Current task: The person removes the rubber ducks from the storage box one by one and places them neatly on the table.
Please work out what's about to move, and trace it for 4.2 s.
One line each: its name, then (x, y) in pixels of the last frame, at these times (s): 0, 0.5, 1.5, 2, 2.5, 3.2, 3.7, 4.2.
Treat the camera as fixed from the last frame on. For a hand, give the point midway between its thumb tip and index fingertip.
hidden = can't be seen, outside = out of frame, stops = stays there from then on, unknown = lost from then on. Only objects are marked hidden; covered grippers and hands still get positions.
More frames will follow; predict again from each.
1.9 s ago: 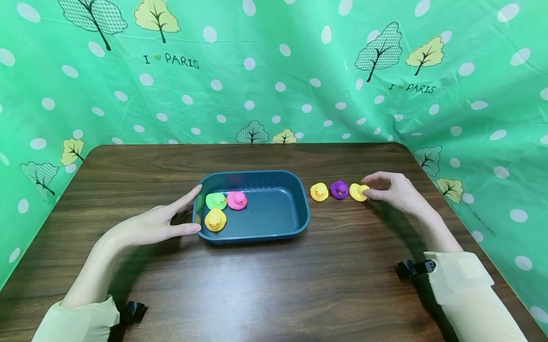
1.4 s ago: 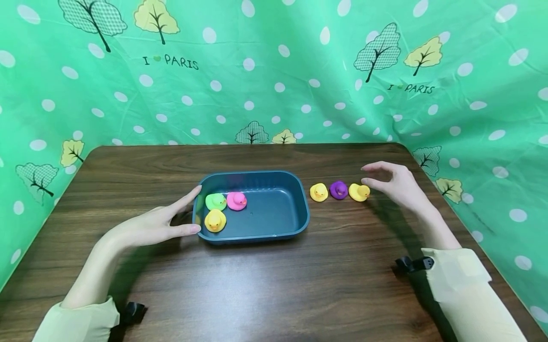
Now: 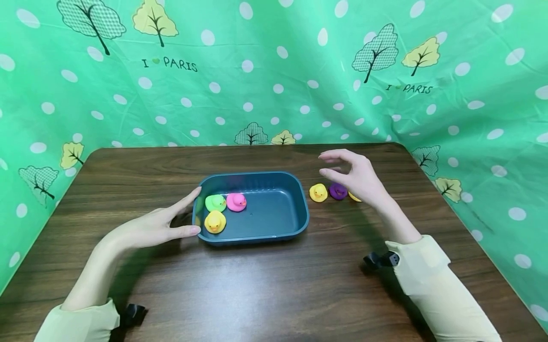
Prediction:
right hand: (330, 164) (308, 166) (276, 172) (265, 175) (254, 179) (245, 187) (241, 194) (241, 197)

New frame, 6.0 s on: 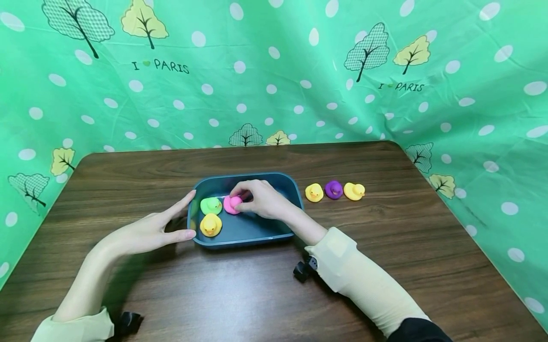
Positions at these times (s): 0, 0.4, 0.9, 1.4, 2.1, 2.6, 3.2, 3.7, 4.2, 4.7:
pink rubber duck: (233, 204) (235, 202) (243, 195) (258, 186) (283, 174) (307, 171) (317, 174) (321, 184) (322, 196) (320, 206)
right hand: (239, 204) (241, 202) (250, 195) (265, 186) (292, 173) (316, 170) (327, 174) (331, 184) (332, 196) (329, 206)

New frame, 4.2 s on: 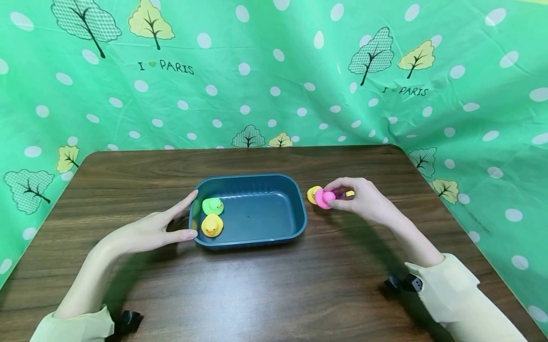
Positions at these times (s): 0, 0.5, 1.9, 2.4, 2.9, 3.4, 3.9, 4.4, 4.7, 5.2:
pink rubber duck: (325, 199) (322, 208) (317, 217) stops
right hand: (334, 199) (331, 209) (329, 215) (334, 203) (326, 185) (313, 181) (292, 182) (280, 184) (275, 184) (261, 186)

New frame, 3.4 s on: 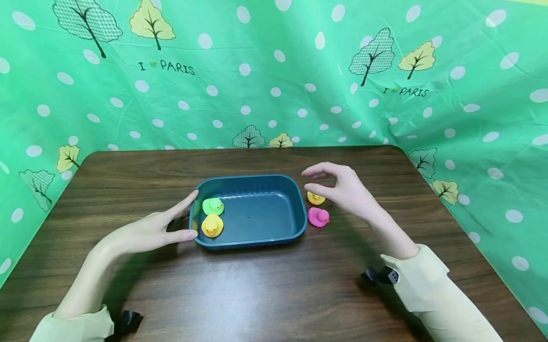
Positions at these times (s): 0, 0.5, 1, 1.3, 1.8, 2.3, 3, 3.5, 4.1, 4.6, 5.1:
right hand: (313, 182) (293, 182) (280, 185) (275, 185) (261, 186) (241, 194) (224, 205) (220, 213) (217, 223) (215, 226) (214, 229)

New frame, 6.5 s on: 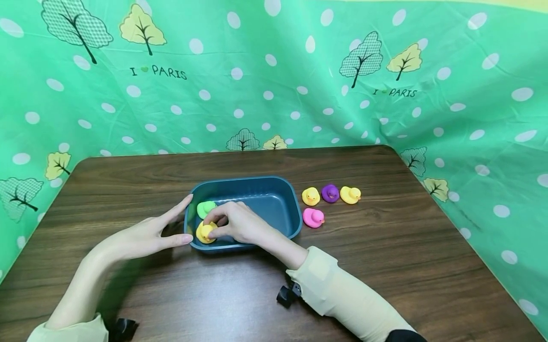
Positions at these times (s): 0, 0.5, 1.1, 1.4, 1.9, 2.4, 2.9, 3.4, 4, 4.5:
yellow rubber duck: (206, 232) (213, 230) (228, 219) (234, 216) (247, 206) (264, 196) (285, 189) (303, 191) (320, 199) (331, 208)
right hand: (211, 234) (218, 231) (234, 220) (240, 216) (254, 207) (273, 197) (294, 190) (314, 192) (332, 201) (342, 209)

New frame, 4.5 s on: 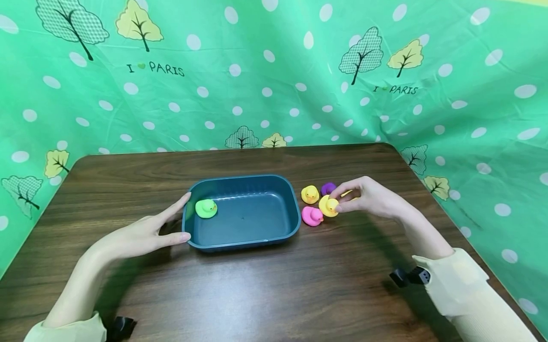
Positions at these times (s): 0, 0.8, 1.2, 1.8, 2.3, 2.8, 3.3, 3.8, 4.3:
right hand: (341, 207) (345, 214) (345, 216) (346, 216) (348, 202) (337, 179) (315, 167) (286, 167) (268, 172)

